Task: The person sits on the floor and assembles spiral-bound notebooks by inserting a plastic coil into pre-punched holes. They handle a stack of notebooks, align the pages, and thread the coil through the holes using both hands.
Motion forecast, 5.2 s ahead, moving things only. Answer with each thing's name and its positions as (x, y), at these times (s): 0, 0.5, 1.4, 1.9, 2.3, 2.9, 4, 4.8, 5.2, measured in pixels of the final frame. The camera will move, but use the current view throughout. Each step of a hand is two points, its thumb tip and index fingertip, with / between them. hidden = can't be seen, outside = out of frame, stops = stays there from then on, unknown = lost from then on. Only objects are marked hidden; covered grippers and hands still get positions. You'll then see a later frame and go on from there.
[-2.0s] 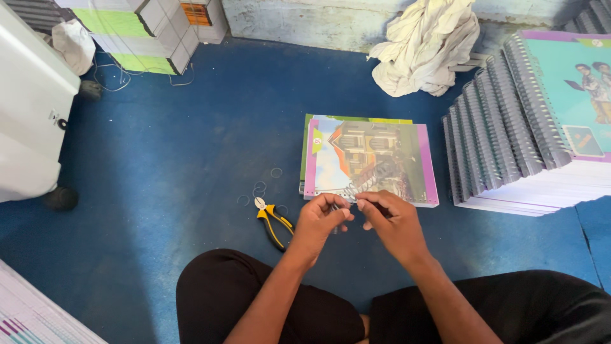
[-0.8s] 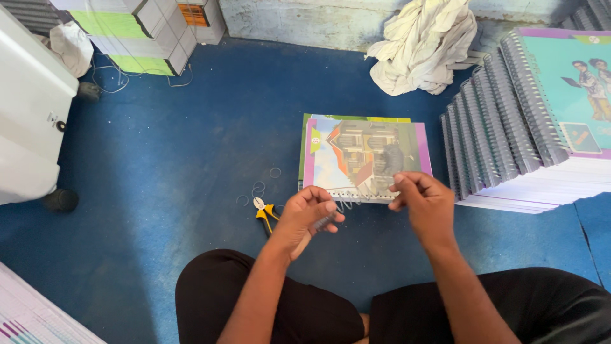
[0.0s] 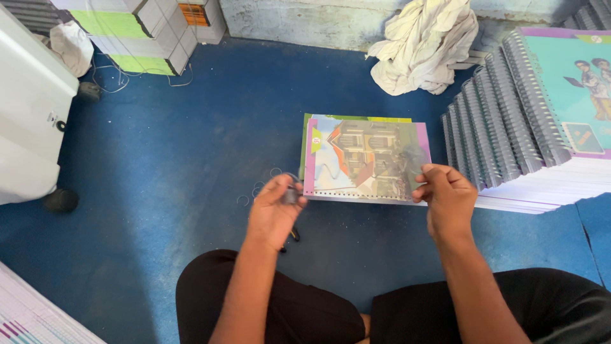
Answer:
clear plastic spiral coil: (361, 176) (351, 166) (368, 179) (372, 180) (374, 180) (367, 179) (371, 173) (347, 169) (338, 171)
left hand: (284, 178)/(287, 179) (213, 173)/(216, 170) (306, 187)/(309, 191) (341, 208)/(345, 205) (347, 214)/(350, 208) (355, 214)/(332, 199) (349, 211)/(345, 201) (213, 172)/(218, 173) (177, 185)/(184, 180)
right hand: (428, 167)/(423, 169) (452, 162)/(447, 165) (393, 175)/(389, 177) (397, 176)/(396, 166) (359, 205)/(353, 198) (362, 199)/(359, 198) (369, 194)/(362, 193) (427, 168)/(419, 171) (457, 162)/(447, 166)

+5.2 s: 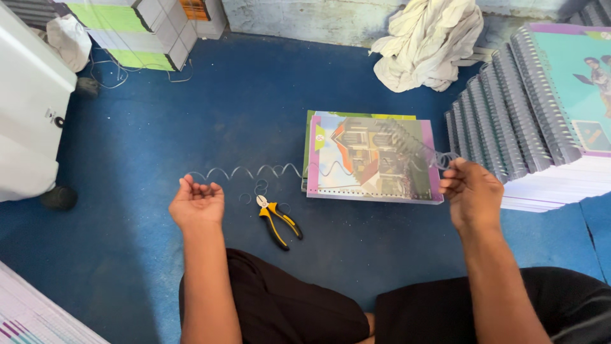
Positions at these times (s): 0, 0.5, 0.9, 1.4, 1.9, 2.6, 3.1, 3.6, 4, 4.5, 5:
clear plastic spiral coil: (344, 168) (338, 172) (333, 171) (333, 166) (372, 177) (366, 180) (368, 181) (367, 185) (375, 196) (366, 185) (362, 197)
left hand: (181, 181)/(188, 177) (156, 192)/(162, 184) (116, 197)/(123, 186) (148, 184)/(157, 177) (302, 185)/(309, 186) (342, 202)/(330, 182) (351, 199)/(351, 191) (346, 200)/(348, 195) (356, 231)/(351, 207) (377, 190)/(372, 164) (371, 203)/(377, 174)
right hand: (463, 160)/(453, 165) (472, 161)/(465, 165) (484, 160)/(477, 163) (471, 159)/(465, 162) (404, 171)/(398, 178) (357, 203)/(354, 192) (353, 210)/(354, 213) (384, 185)/(374, 197) (389, 188)/(382, 190) (356, 216)/(348, 200) (384, 200)/(379, 181)

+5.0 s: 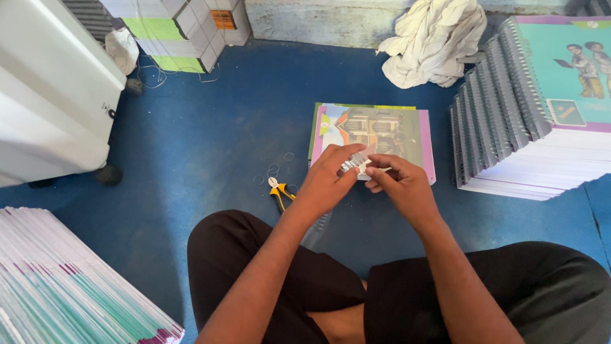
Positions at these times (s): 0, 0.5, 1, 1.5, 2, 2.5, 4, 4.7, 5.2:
clear plastic spiral coil: (349, 168) (349, 171) (362, 171) (360, 174) (353, 169) (353, 175) (317, 211) (318, 171) (277, 196)
left hand: (356, 171)/(362, 146) (358, 172)/(364, 160) (360, 172)/(365, 168) (359, 167)/(362, 164) (357, 176)/(360, 152) (360, 170)/(355, 165) (351, 158)/(354, 174) (330, 176)/(329, 165) (292, 172)/(293, 180)
right hand: (371, 172)/(368, 156) (373, 168)/(370, 162) (376, 161)/(371, 165) (372, 164)/(365, 164) (372, 166)/(367, 166) (368, 172)/(362, 174) (353, 186)/(358, 163) (353, 174)/(352, 174) (325, 194)/(322, 192)

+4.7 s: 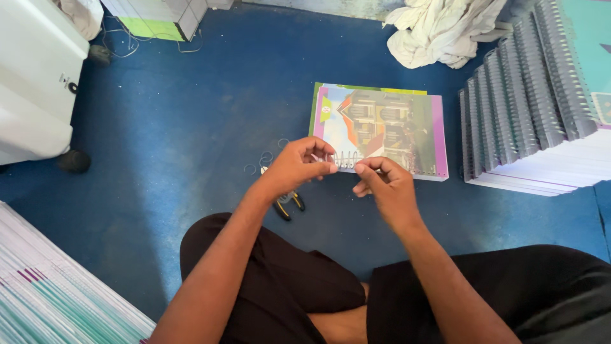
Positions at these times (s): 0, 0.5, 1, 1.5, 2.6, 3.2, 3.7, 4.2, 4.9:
clear plastic spiral coil: (320, 162) (273, 188) (273, 192) (273, 193) (268, 186) (271, 152) (286, 162) (299, 173) (293, 176)
left hand: (334, 169)/(333, 155) (290, 162)/(291, 170) (290, 160)/(287, 172) (292, 164)/(290, 177) (296, 154)/(285, 165) (274, 165)/(269, 146) (282, 166)/(283, 157) (307, 156)/(313, 167) (306, 157)/(311, 168)
right hand: (360, 167)/(358, 165) (326, 187)/(323, 184) (323, 200)/(320, 196) (322, 199)/(318, 196) (314, 165)/(303, 172) (314, 168)/(305, 176) (311, 165)/(302, 169) (314, 163)/(304, 174) (316, 163)/(306, 180)

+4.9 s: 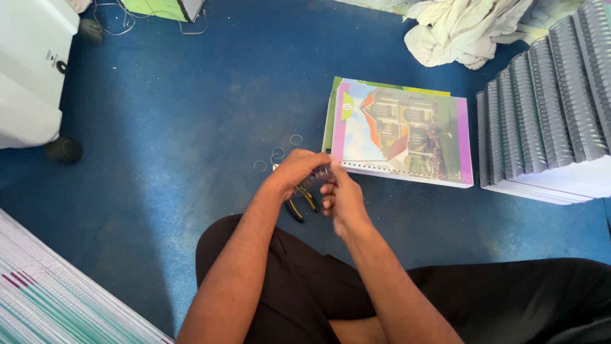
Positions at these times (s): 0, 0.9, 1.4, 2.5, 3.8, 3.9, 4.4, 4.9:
clear plastic spiral coil: (313, 176) (306, 181) (303, 183) (285, 189) (295, 182) stops
left hand: (330, 157)/(332, 168) (327, 155)/(330, 166) (327, 154)/(328, 168) (321, 162)/(318, 168) (318, 159)/(315, 169) (321, 162)/(317, 168) (324, 167)/(319, 171) (326, 169)/(323, 153)

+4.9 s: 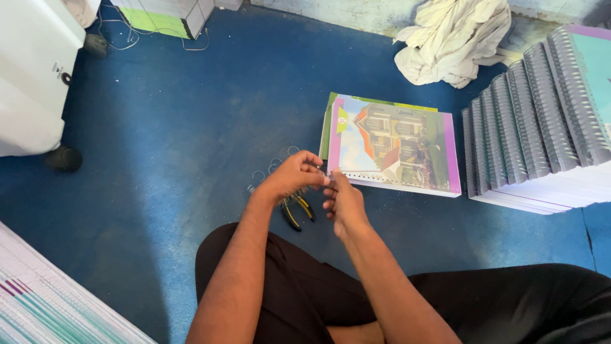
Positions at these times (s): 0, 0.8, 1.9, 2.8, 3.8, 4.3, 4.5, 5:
clear plastic spiral coil: (296, 194) (293, 196) (293, 196) (292, 195) (293, 193) (293, 193) (291, 195) (284, 207)
left hand: (325, 181)/(322, 166) (328, 180)/(326, 167) (329, 175)/(325, 164) (327, 169)/(322, 163) (324, 166)/(321, 167) (325, 179)/(323, 159) (324, 172)/(321, 162) (323, 186)/(322, 159)
right hand: (338, 170)/(328, 187) (340, 170)/(327, 181) (338, 168)/(328, 182) (335, 177)/(333, 174) (334, 176)/(337, 177) (340, 166)/(331, 182) stops

